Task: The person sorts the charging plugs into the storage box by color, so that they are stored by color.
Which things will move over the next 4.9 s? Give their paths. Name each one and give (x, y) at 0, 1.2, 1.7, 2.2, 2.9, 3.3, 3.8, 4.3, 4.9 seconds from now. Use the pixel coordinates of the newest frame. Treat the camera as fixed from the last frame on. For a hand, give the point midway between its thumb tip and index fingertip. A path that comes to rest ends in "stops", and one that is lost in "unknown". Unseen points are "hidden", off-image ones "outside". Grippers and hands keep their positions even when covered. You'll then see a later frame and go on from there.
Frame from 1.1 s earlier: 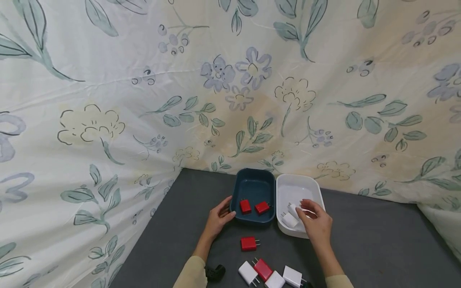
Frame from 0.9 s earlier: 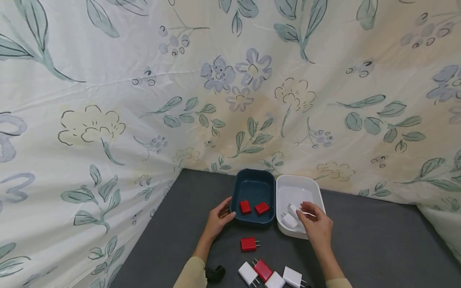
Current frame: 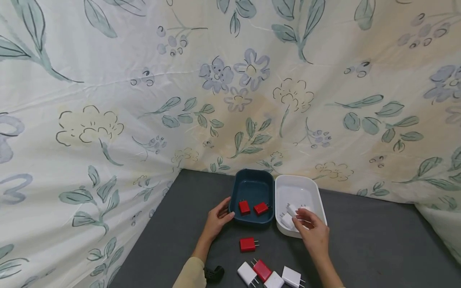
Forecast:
right hand: (297, 214) (294, 223) (294, 230) (292, 233) (290, 242) (290, 247) (291, 250) (290, 256) (287, 268)

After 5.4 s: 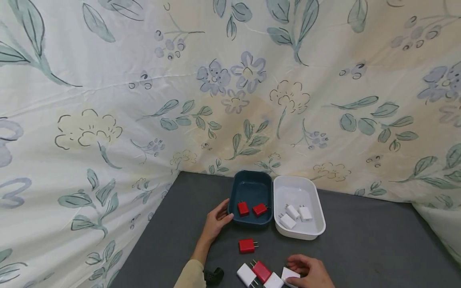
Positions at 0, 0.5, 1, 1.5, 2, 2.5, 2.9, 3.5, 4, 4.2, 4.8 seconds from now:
white charging plug: (290, 277) (291, 276) (291, 275) (290, 271) (291, 263) (291, 256) (292, 250) (293, 243) (292, 240) (293, 238) (295, 233)
right hand: (289, 271) (292, 274) (292, 273) (291, 269) (292, 262) (293, 256) (294, 249) (294, 242) (294, 238) (295, 236) (297, 232)

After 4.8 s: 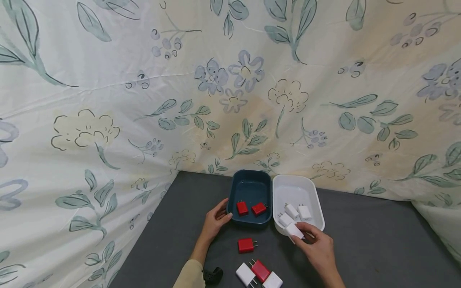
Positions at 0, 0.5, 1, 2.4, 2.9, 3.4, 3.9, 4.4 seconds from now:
white charging plug: (294, 233) (296, 230) (297, 228) (300, 222) (302, 219) (303, 218) (305, 224) (305, 224)
right hand: (296, 231) (299, 229) (300, 227) (303, 221) (304, 218) (306, 217) (307, 215) (305, 218)

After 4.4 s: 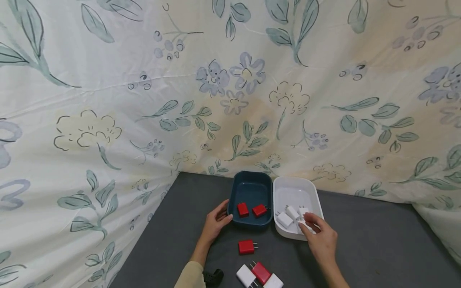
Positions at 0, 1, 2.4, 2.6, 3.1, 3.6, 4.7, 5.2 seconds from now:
right hand: (305, 220) (294, 225) (276, 236) (272, 237) (264, 239) (259, 240) (252, 244) (252, 246)

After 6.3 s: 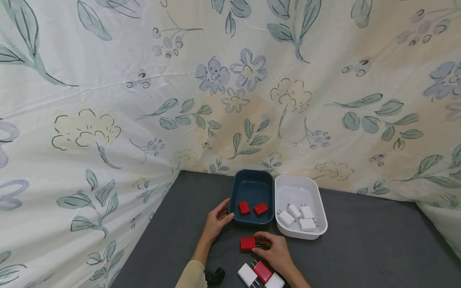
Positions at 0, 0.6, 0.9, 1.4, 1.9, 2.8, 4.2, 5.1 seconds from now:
red charging plug: (248, 244) (247, 241) (246, 240) (247, 237) (248, 234) (250, 227) (250, 218) (250, 207)
right hand: (254, 243) (253, 241) (253, 240) (253, 238) (254, 235) (257, 228) (256, 218) (256, 208)

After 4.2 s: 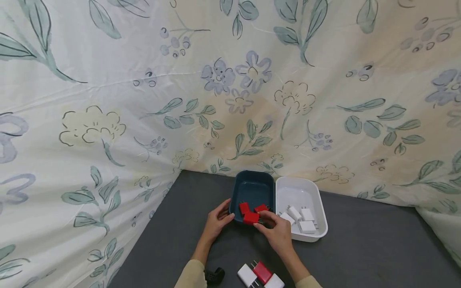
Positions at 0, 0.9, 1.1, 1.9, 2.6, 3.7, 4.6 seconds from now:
red charging plug: (251, 218) (252, 208) (252, 205) (253, 199) (253, 197) (247, 198) (247, 198)
right hand: (257, 219) (258, 209) (259, 206) (260, 200) (261, 197) (264, 195) (264, 200)

